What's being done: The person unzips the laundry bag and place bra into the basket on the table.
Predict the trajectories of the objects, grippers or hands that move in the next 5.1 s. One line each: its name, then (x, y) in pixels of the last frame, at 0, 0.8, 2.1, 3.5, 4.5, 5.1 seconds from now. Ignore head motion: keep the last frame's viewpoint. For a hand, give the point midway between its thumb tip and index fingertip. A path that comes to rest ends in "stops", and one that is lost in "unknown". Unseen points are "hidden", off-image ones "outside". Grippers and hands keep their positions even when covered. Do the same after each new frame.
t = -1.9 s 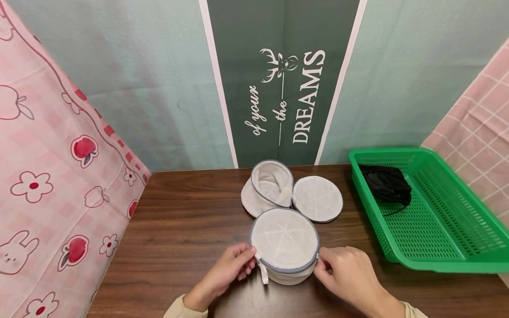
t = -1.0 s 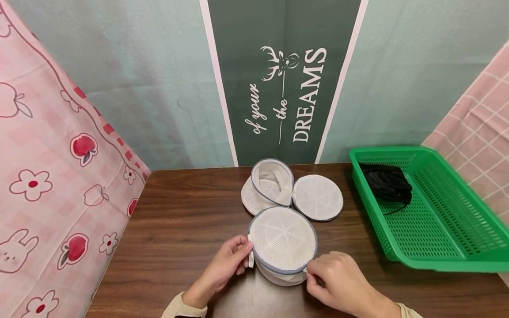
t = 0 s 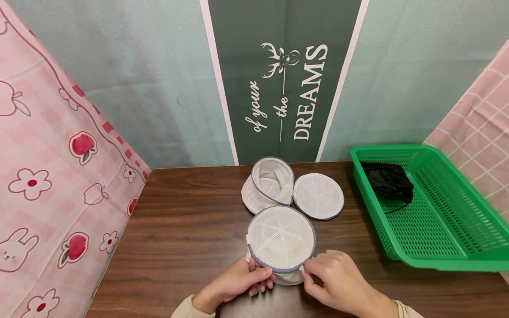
right hand: (317, 282) (309, 283) (302, 285) (319, 278) (327, 270) (332, 263)

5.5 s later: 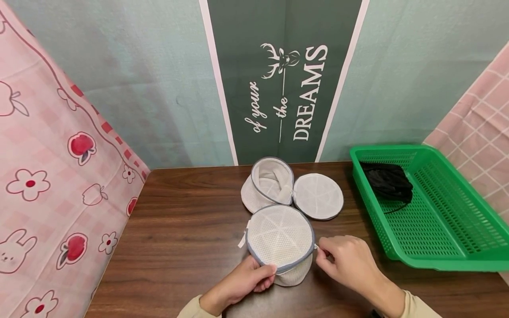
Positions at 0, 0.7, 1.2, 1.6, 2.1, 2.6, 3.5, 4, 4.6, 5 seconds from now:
left hand: (279, 280) (278, 282) (278, 282) (278, 282) (277, 282) (276, 276) (266, 262) (260, 254) (263, 266) (271, 271)
right hand: (335, 258) (336, 249) (336, 242) (336, 239) (337, 241) (338, 251) (339, 270) (329, 279) (326, 278) (321, 282)

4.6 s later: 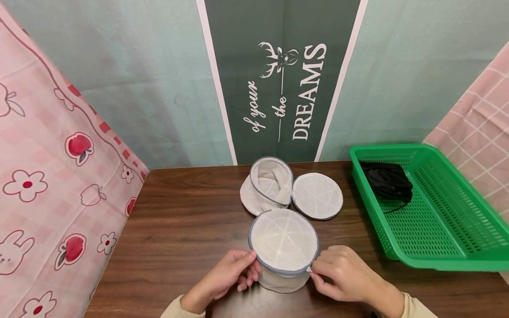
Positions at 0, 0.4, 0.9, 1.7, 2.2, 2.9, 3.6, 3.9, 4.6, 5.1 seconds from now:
left hand: (262, 267) (270, 272) (280, 280) (285, 283) (285, 284) (284, 284) (283, 285) stops
right hand: (324, 279) (319, 282) (314, 284) (309, 285) (310, 285) (317, 280) (330, 272) (334, 266) (338, 257) (338, 248)

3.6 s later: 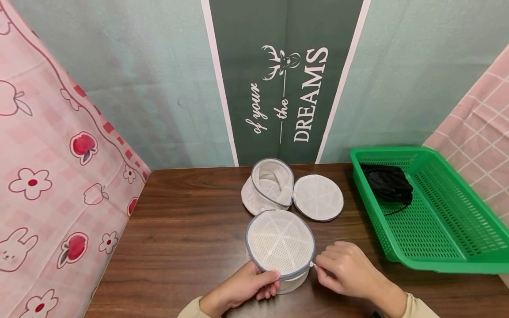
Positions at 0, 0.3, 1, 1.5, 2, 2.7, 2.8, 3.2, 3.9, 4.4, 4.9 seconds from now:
left hand: (283, 286) (283, 286) (281, 288) (281, 288) (281, 286) (279, 284) (277, 282) (271, 273) (259, 254) (274, 276) (285, 283)
right hand: (331, 272) (334, 267) (338, 258) (339, 249) (339, 249) (341, 256) (341, 257) (340, 265) (324, 280) (321, 279) (317, 281)

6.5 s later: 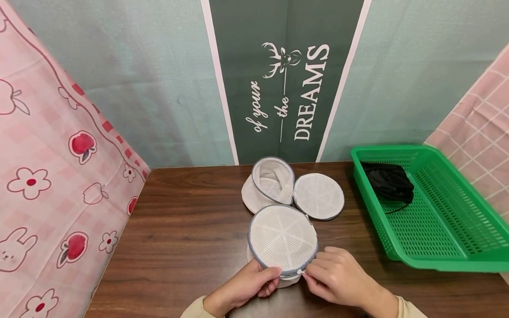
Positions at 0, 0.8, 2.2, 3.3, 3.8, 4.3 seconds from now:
left hand: (284, 282) (281, 281) (277, 284) (274, 281) (256, 250) (256, 251)
right hand: (317, 280) (330, 271) (339, 252) (336, 250) (319, 252) (292, 258)

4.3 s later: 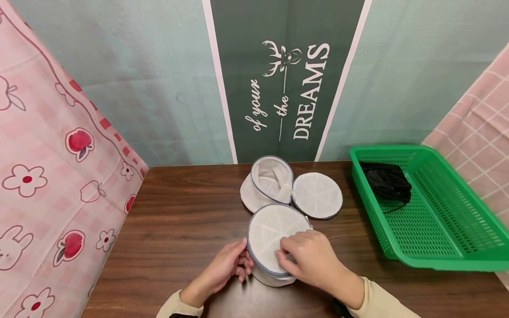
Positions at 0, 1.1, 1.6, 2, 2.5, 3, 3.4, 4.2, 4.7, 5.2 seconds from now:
left hand: (255, 250) (261, 258) (262, 259) (262, 260) (261, 260) (258, 259) (256, 258) (250, 258) stops
right hand: (291, 257) (274, 265) (271, 265) (271, 267) (277, 264) (293, 254) (314, 242) (354, 232) (368, 232) (367, 236)

